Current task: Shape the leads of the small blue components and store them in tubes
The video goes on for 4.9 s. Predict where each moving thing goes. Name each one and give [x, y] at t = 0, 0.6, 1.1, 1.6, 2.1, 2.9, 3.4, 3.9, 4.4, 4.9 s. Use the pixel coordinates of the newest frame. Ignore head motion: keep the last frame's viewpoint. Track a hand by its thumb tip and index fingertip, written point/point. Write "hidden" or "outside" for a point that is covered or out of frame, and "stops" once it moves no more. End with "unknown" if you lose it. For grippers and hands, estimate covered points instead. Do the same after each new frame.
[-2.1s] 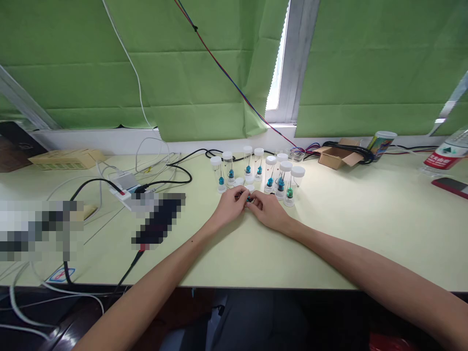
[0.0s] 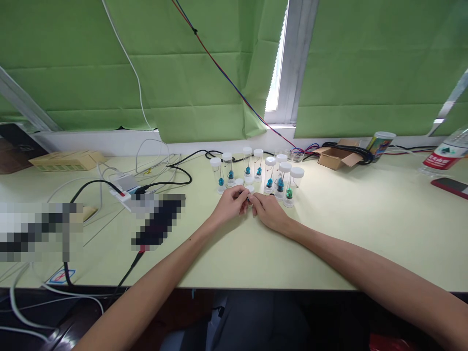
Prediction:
right hand: [250, 196]/[253, 210] [254, 191]/[255, 205] [251, 196]/[252, 200] [254, 193]/[257, 207] [252, 194]/[252, 197] [249, 200]/[249, 202] [250, 198]/[251, 199] [249, 198]/[250, 202] [249, 201]/[249, 208] [247, 207]/[241, 209]

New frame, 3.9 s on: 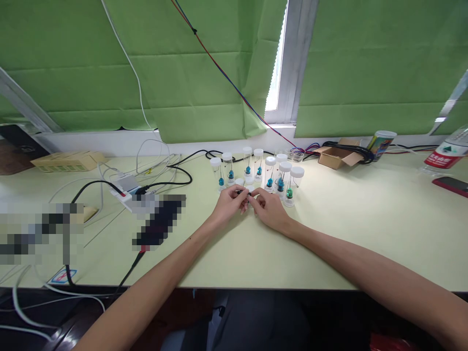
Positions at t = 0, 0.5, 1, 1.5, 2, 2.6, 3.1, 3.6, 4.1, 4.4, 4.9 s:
right hand: [250, 198]/[250, 201] [249, 201]/[249, 207] [247, 207]/[241, 209] [249, 198]/[250, 194] [249, 199]/[248, 196] [249, 198]/[249, 198] [250, 197]/[250, 202] [249, 196]/[253, 208] [249, 196]/[250, 204] [249, 197]/[249, 206] [249, 197]/[252, 208]

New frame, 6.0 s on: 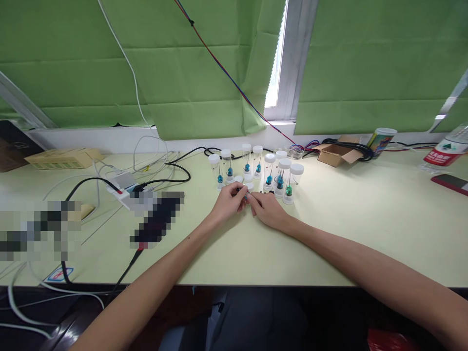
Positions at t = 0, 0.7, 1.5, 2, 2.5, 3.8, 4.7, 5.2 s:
right hand: [248, 196]/[254, 211] [248, 195]/[251, 207] [248, 196]/[252, 207] [248, 196]/[251, 208] [248, 197]/[250, 207] stops

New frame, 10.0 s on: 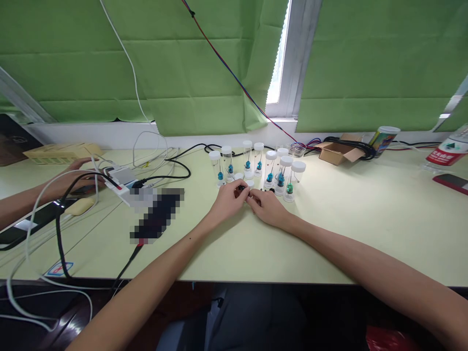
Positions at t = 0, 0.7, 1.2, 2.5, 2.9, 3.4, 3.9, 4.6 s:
right hand: [248, 198]/[252, 205] [249, 198]/[252, 206] [249, 197]/[252, 206] [248, 198]/[251, 207] [248, 196]/[251, 207] [249, 192]/[253, 207] [248, 196]/[248, 196] [249, 191]/[253, 206]

